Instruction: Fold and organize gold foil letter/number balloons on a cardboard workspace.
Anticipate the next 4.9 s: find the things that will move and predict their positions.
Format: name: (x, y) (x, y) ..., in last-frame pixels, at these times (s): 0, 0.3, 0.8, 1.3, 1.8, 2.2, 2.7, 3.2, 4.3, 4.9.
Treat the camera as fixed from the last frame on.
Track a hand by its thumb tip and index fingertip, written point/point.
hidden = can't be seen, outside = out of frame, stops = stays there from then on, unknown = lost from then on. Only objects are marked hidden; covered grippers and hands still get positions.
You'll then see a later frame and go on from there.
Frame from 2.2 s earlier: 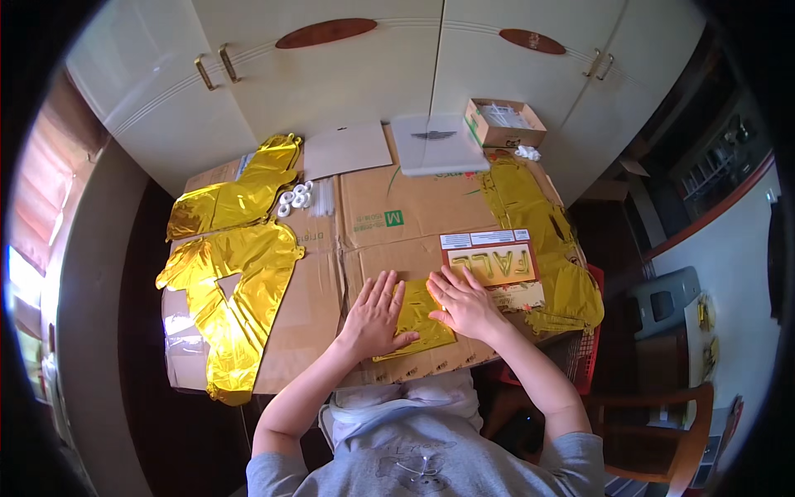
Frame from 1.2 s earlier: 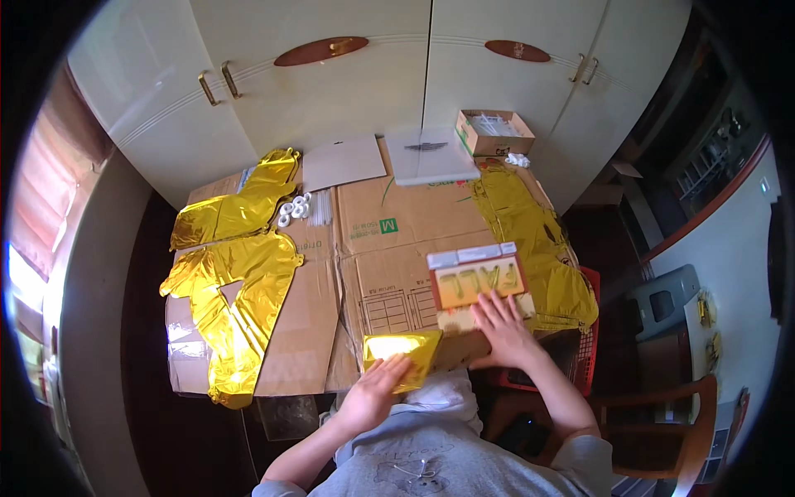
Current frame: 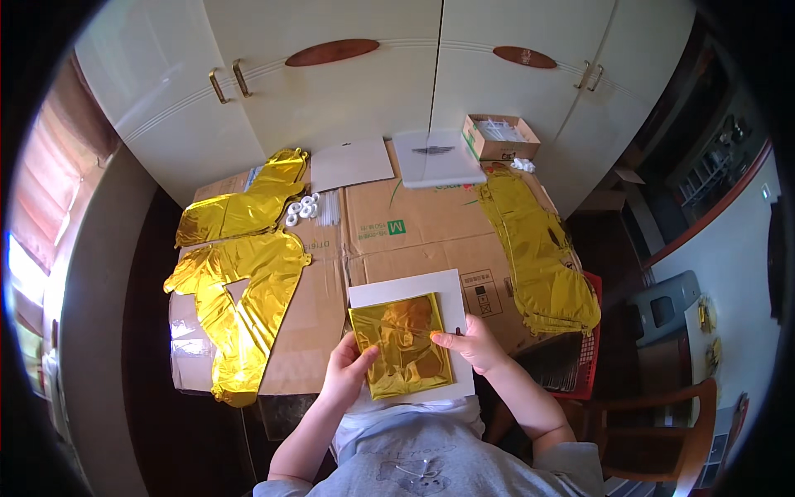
folded gold foil balloon: (401, 345) (397, 344) (398, 348) (387, 348) (335, 343) (338, 325) (357, 332) (355, 346) (388, 371) (382, 357)
FALL printed backing card: (409, 333) (404, 336) (404, 341) (395, 341) (340, 338) (344, 317) (366, 323) (363, 341) (394, 366) (390, 351)
clear plastic bag with warning text: hidden hidden hidden hidden hidden hidden (431, 161) (438, 215) (443, 270) (448, 279)
left hand: (375, 346)/(376, 330) (365, 344)/(358, 322) (374, 356)/(380, 342) (361, 358)/(366, 344) (314, 357)/(313, 344) (315, 341)/(313, 328) (332, 344)/(333, 334) (332, 360)/(335, 349) (366, 381)/(368, 370) (362, 368)/(364, 358)
right hand: (433, 337)/(428, 320) (428, 334)/(422, 317) (422, 309)/(446, 261) (417, 275)/(421, 250) (477, 170)/(481, 168) (533, 172)/(532, 173) (450, 189)/(452, 162) (437, 235)/(438, 231) (431, 305)/(427, 292) (429, 305)/(424, 299)

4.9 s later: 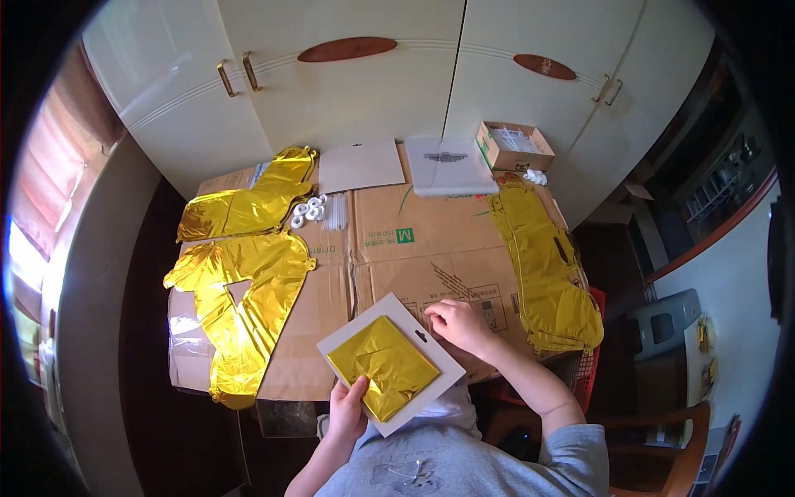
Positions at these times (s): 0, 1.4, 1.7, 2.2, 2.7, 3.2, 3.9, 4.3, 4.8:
folded gold foil balloon: (383, 368) (400, 346) (401, 349) (395, 368) (405, 356) (407, 356) (407, 350) (409, 346) (413, 340)
FALL printed backing card: (391, 363) (407, 341) (407, 344) (397, 362) (406, 350) (408, 348) (408, 340) (409, 338) (414, 332)
clear plastic bag with warning text: (455, 292) (417, 329) (416, 336) (397, 364) (403, 356) (404, 355) (404, 350) (406, 347) (411, 342)
left hand: (362, 378)/(365, 368) (390, 367)/(390, 355) (387, 371)/(390, 360) (387, 408)/(397, 410) (392, 406)/(401, 402) (388, 404)/(400, 398) (393, 404)/(401, 395) (390, 400)/(397, 380) (388, 391)/(399, 374)
right hand: (433, 317)/(429, 311) (404, 364)/(399, 352) (397, 374)/(391, 362) (396, 398)/(389, 391) (402, 397)/(395, 386) (403, 398)/(385, 378) (410, 388)/(407, 369) (414, 384)/(412, 374) (424, 375)/(419, 365)

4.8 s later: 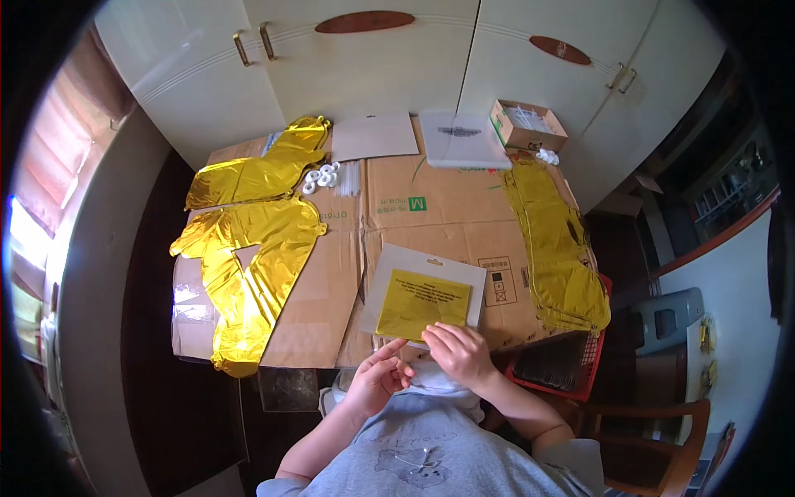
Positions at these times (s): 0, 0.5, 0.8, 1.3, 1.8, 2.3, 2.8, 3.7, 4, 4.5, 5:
folded gold foil balloon: (424, 307) (433, 280) (431, 275) (424, 274) (426, 287) (426, 287) (426, 287) (426, 285) (424, 286) (432, 286) (433, 286)
FALL printed backing card: (425, 299) (430, 274) (430, 271) (424, 268) (427, 278) stops
clear plastic bag with warning text: (421, 309) (427, 281) (427, 279) (422, 274) (425, 284) (424, 285) (423, 285) (423, 283) (422, 282) (429, 282) (429, 282)
left hand: (395, 358)/(408, 342) (315, 195)/(312, 192) (311, 194)/(309, 195) (402, 313)/(404, 305) (418, 359)/(413, 335) (335, 203)/(332, 206) (331, 200)/(324, 202) (356, 343)/(349, 346) (373, 320)/(364, 323) (386, 334)/(389, 320) (385, 336)/(387, 320)
right hand: (433, 344)/(428, 334) (453, 300)/(450, 291) (450, 296)/(445, 287) (444, 296)/(438, 286) (433, 326)/(431, 314) unknown

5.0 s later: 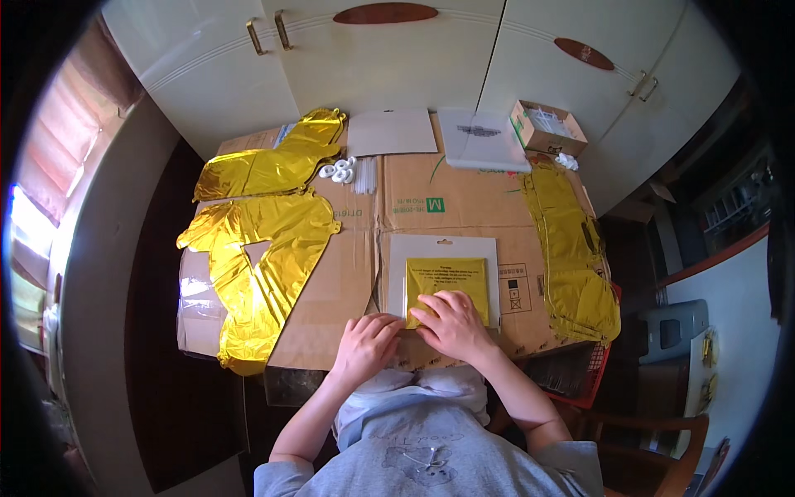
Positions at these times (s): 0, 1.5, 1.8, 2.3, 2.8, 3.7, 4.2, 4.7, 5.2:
folded gold foil balloon: (447, 291) (451, 308) (451, 318) (451, 320) stops
FALL printed backing card: (443, 282) (447, 298) (449, 307) (447, 309) stops
clear plastic bag with warning text: (443, 287) (447, 304) (448, 313) stops
left hand: (396, 340)/(399, 324) (395, 374)/(398, 356) (394, 377)/(389, 370) (400, 377)/(407, 366) (399, 375)/(408, 365) (394, 369)/(393, 370) (395, 363)/(393, 365) (397, 354)/(393, 360) (401, 362)/(405, 343)
right hand: (422, 330)/(416, 311) (514, 345)/(509, 347) (600, 345)/(595, 345) (434, 367)/(434, 360) (425, 362)/(426, 353) (487, 367)/(498, 358) (488, 357)/(500, 358) (490, 351)/(499, 360) (487, 356)/(488, 345)

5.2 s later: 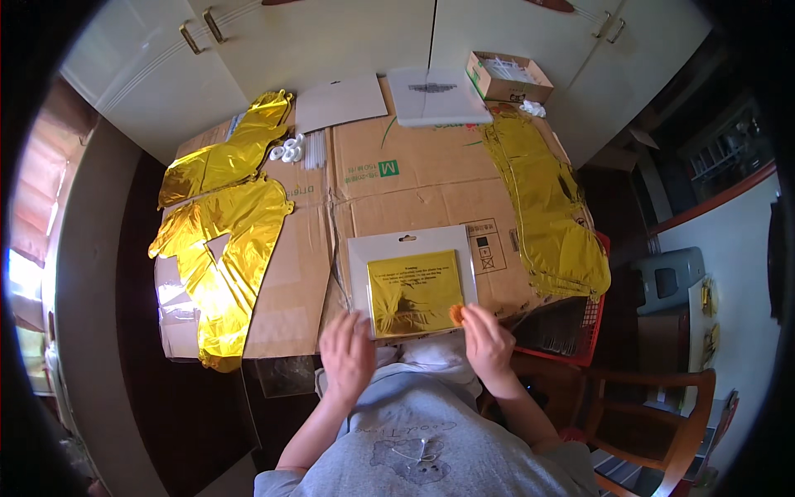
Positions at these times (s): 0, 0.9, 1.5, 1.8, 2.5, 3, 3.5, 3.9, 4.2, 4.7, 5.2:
left hand: (373, 338)/(373, 319) (396, 355)/(387, 322) (408, 300)/(388, 264) (415, 306)/(390, 267) (372, 307)/(356, 262) (380, 315)/(362, 265) (378, 322)/(359, 268) (381, 326)/(364, 270) (420, 307)/(401, 267) (413, 304)/(378, 256) (366, 276)/(332, 239)
right hand: (464, 323)/(462, 311) (481, 332)/(469, 311) (429, 287)/(420, 263) (430, 288)/(422, 262) (432, 282)/(430, 254) (434, 283)/(429, 254) (434, 283)/(429, 255) (433, 283)/(427, 255) (431, 283)/(423, 258) (450, 277)/(447, 246) (475, 260)/(477, 233)

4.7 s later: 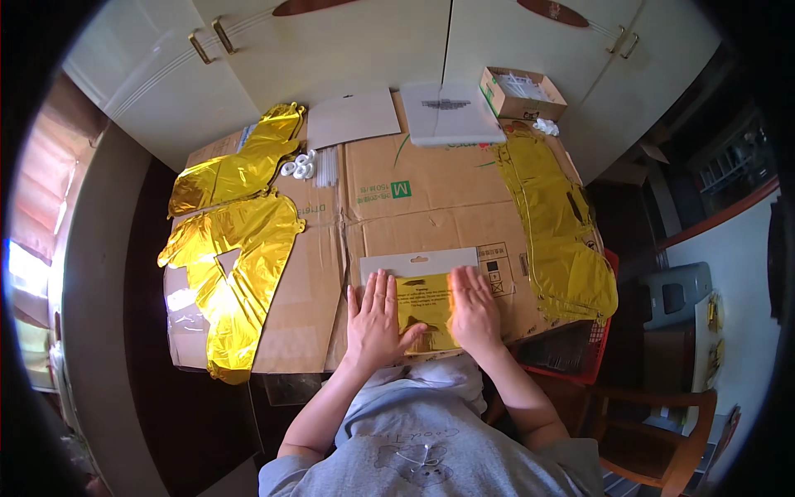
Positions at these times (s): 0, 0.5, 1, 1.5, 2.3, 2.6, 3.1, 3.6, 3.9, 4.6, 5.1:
folded gold foil balloon: (424, 312) (428, 315) (428, 304) (452, 341) hidden hidden hidden hidden hidden hidden hidden
FALL printed backing card: (421, 301) (421, 303) (426, 295) (449, 325) (529, 383) (620, 351) (577, 344) (574, 344) (581, 351) hidden hidden
clear plastic bag with warning text: (421, 302) (421, 305) (425, 297) (449, 328) (529, 383) (620, 351) (577, 344) (574, 344) (581, 351) hidden hidden
left hand: (422, 324)/(388, 276) (377, 296)/(343, 257) (366, 308)/(354, 273) (409, 319)/(406, 314) (486, 410)/(513, 405) (465, 401)/(482, 388) (425, 386)/(436, 380) (423, 381)/(434, 374) (423, 379)/(434, 372) (403, 390)/(406, 383) (318, 392)/(319, 381)
right hand: (459, 299)/(458, 268) (484, 282)/(488, 255) (508, 292)/(506, 252) (517, 319)/(520, 292) (543, 391)/(543, 379) (624, 361)/(624, 363) (588, 343)/(586, 345) (580, 340)/(580, 347) (585, 340)/(582, 352) (398, 382)/(396, 386) (297, 370)/(305, 378)

